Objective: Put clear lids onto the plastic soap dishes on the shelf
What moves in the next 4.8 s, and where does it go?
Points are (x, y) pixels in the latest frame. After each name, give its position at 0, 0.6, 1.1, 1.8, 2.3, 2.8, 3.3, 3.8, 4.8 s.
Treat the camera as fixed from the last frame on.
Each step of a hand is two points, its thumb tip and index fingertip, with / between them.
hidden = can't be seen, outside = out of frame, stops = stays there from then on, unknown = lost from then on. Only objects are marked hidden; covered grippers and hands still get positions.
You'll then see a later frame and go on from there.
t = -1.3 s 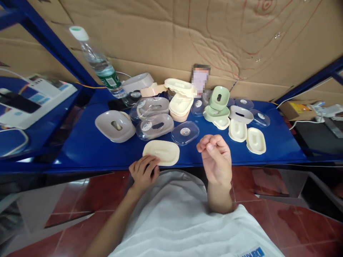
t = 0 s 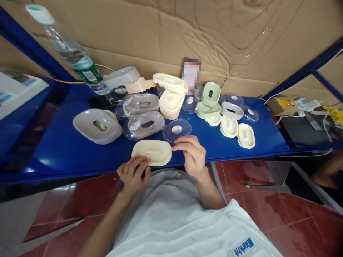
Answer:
cream soap dish base: (152, 153) (171, 151) (171, 151) (163, 157) hidden hidden hidden hidden hidden
clear lid with sticker: (177, 131) (199, 134) (204, 135) (204, 135) (204, 135) (202, 135) (166, 152) (164, 151) (185, 146)
green slotted soap tray: (208, 109) (208, 109) (205, 110) (175, 144) (168, 150) (168, 153) (166, 154) (164, 154) (183, 148)
left hand: (148, 164)/(150, 161) (163, 164)/(168, 156) (164, 163)/(166, 153) (167, 162)/(157, 145) (163, 164)/(161, 153) (161, 165)/(158, 147) (162, 166)/(152, 143) (161, 166)/(154, 144) (160, 165)/(156, 145)
right hand: (184, 147)/(169, 149) (197, 141)/(197, 132) (209, 112)/(212, 118) (182, 155)/(175, 150) (176, 164)/(165, 160) (203, 145)/(206, 132) (176, 165)/(168, 155) (175, 167)/(168, 155) (194, 159)/(195, 147)

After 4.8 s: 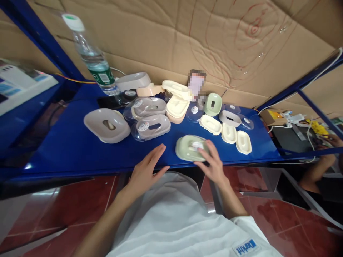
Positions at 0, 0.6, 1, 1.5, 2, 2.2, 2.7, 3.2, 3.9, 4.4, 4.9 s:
cream soap dish base: hidden hidden hidden (190, 142) (175, 151) (167, 154) (169, 159) hidden hidden hidden hidden
clear lid with sticker: (193, 147) (259, 137) stops
green slotted soap tray: (191, 149) (258, 138) stops
green slotted soap tray: (213, 104) (213, 104) (213, 104) (213, 104) (201, 122) (183, 147) (172, 147) (175, 149) (174, 151) (172, 153) (188, 135)
clear lid with sticker: (195, 112) (195, 112) (195, 112) (195, 112) (195, 112) (195, 112) (195, 112) (195, 112) (187, 140) (174, 150) (189, 133)
cream soap dish base: (229, 133) (229, 133) (229, 133) (214, 138) (217, 136) stops
left hand: (166, 165)/(164, 146) (167, 163)/(170, 154) (166, 163)/(170, 155) (181, 161)/(184, 151) (165, 161)/(164, 144) (166, 162)/(164, 140) (165, 163)/(164, 154) (166, 162)/(166, 154) (166, 162)/(162, 142) (166, 163)/(165, 143) (116, 149)/(115, 138)
right hand: (198, 161)/(200, 149) (256, 140)/(265, 137) (211, 139)/(213, 127) (208, 123)/(208, 115) (208, 140)/(204, 132) (198, 161)/(189, 158) (186, 159)/(176, 154) (189, 144)/(184, 133) (189, 152)/(186, 141) (176, 165)/(168, 159) (198, 148)/(191, 137)

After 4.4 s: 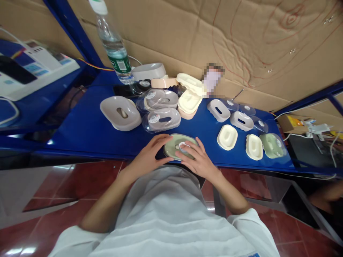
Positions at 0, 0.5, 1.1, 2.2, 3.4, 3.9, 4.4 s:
green slotted soap tray: (179, 148) (198, 132) (208, 125) stops
clear lid with sticker: (181, 146) (199, 130) (209, 122) stops
grey slotted soap tray: (121, 113) (121, 113) (161, 151) (194, 143) (179, 145) stops
cream soap dish base: (227, 137) (227, 137) (230, 141) (198, 155) hidden hidden hidden
left hand: (172, 157)/(173, 137) (126, 137)/(127, 127) (166, 167)/(175, 163) (186, 154)/(193, 148) (167, 157)/(170, 147) stops
right hand: (182, 161)/(175, 154) (206, 147)/(200, 135) (220, 155)/(229, 144) (201, 160)/(204, 147) (231, 150)/(235, 139) (235, 111)/(233, 101) (224, 113)/(226, 101)

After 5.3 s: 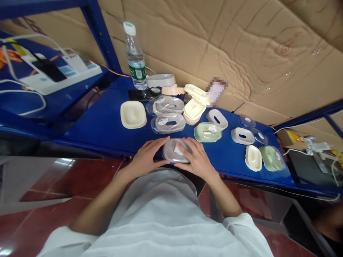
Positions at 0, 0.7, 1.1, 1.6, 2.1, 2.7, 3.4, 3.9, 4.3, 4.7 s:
grey slotted soap tray: (176, 152) (178, 153) (179, 153) (195, 147) (199, 142) (201, 141) (217, 144) stops
clear lid with sticker: (177, 150) (179, 151) (180, 150) (196, 145) (200, 140) (203, 139) (218, 142) stops
grey slotted soap tray: (170, 124) (170, 124) (170, 124) (170, 124) (170, 124) (170, 124) (170, 124) (181, 140) (182, 151) (178, 147)
clear lid with sticker: (163, 124) (163, 124) (163, 124) (163, 124) (163, 124) (163, 124) (165, 123) (171, 125) (173, 125) (173, 125)
cream soap dish base: (133, 115) (133, 115) (133, 115) (133, 115) (133, 115) (133, 115) (133, 115) (133, 115) (134, 114) (154, 142)
left hand: (170, 160)/(170, 139) (170, 161)/(174, 143) (169, 161)/(175, 144) (158, 135)/(159, 121) (172, 146)/(178, 137) (195, 149)/(199, 131) (160, 136)/(162, 121) (163, 135)/(165, 125) (145, 132)/(142, 122) (162, 165)/(173, 160)
right hand: (176, 164)/(176, 144) (175, 166)/(176, 147) (176, 166)/(179, 147) (192, 156)/(200, 146) (201, 152)/(203, 140) (202, 150)/(205, 137) (210, 154)/(210, 142) (181, 152)/(177, 145) (184, 164)/(179, 159) (180, 160)/(175, 153)

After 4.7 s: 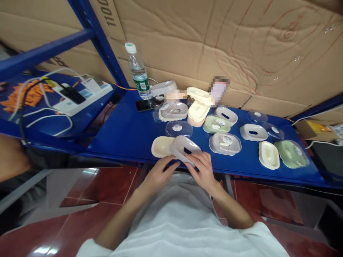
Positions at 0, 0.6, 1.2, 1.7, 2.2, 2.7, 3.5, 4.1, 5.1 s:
grey slotted soap tray: (185, 150) (171, 147) (162, 151) (175, 144) (174, 145) (174, 145) (175, 145) (209, 144) (220, 140)
clear lid with sticker: (179, 129) (179, 129) (182, 134) (176, 142) (174, 143) (174, 143) (175, 143) (210, 142) (220, 138)
left hand: (172, 169)/(181, 163) (166, 158)/(167, 149) (156, 163)/(152, 147) (173, 153)/(166, 132) (170, 156)/(167, 138) (169, 156)/(166, 139) (171, 155)/(167, 138) (167, 145)/(167, 131) (169, 116)/(163, 106)
right hand: (188, 163)/(183, 156) (177, 159)/(170, 155) (186, 145)/(186, 133) (184, 153)/(180, 143) (182, 156)/(177, 146) (183, 155)/(175, 146) (183, 156)/(178, 143) (215, 154)/(215, 142) (180, 136)/(178, 125)

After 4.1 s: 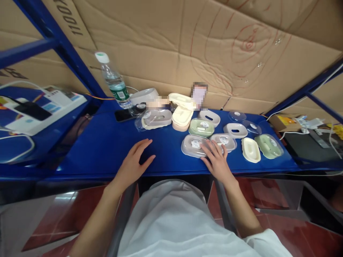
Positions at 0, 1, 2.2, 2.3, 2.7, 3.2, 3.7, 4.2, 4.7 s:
grey slotted soap tray: (196, 147) (205, 142) stops
clear lid with sticker: (196, 145) (205, 140) stops
grey slotted soap tray: (158, 119) (161, 121) (164, 130) (165, 131) (161, 151) (163, 149) stops
clear lid with sticker: (147, 119) (148, 118) (129, 135) (130, 135) (129, 136) (129, 136) (128, 136) (164, 148) (165, 146)
cream soap dish base: hidden (156, 155) (156, 155) (156, 155) (154, 163) hidden hidden hidden hidden
left hand: (153, 154)/(151, 140) (153, 124)/(146, 114) (131, 142)/(127, 130) (131, 144)/(129, 133) (156, 167)/(149, 148) (157, 162)/(156, 151) (131, 146)/(122, 130) (161, 162)/(158, 145) (162, 160)/(158, 144)
right hand: (202, 156)/(200, 144) (166, 143)/(162, 132) (166, 140)/(166, 133) (169, 140)/(168, 135) (174, 157)/(164, 155) (172, 157)/(167, 152) (172, 159)/(165, 152) (174, 157)/(169, 142) (174, 156)/(170, 141)

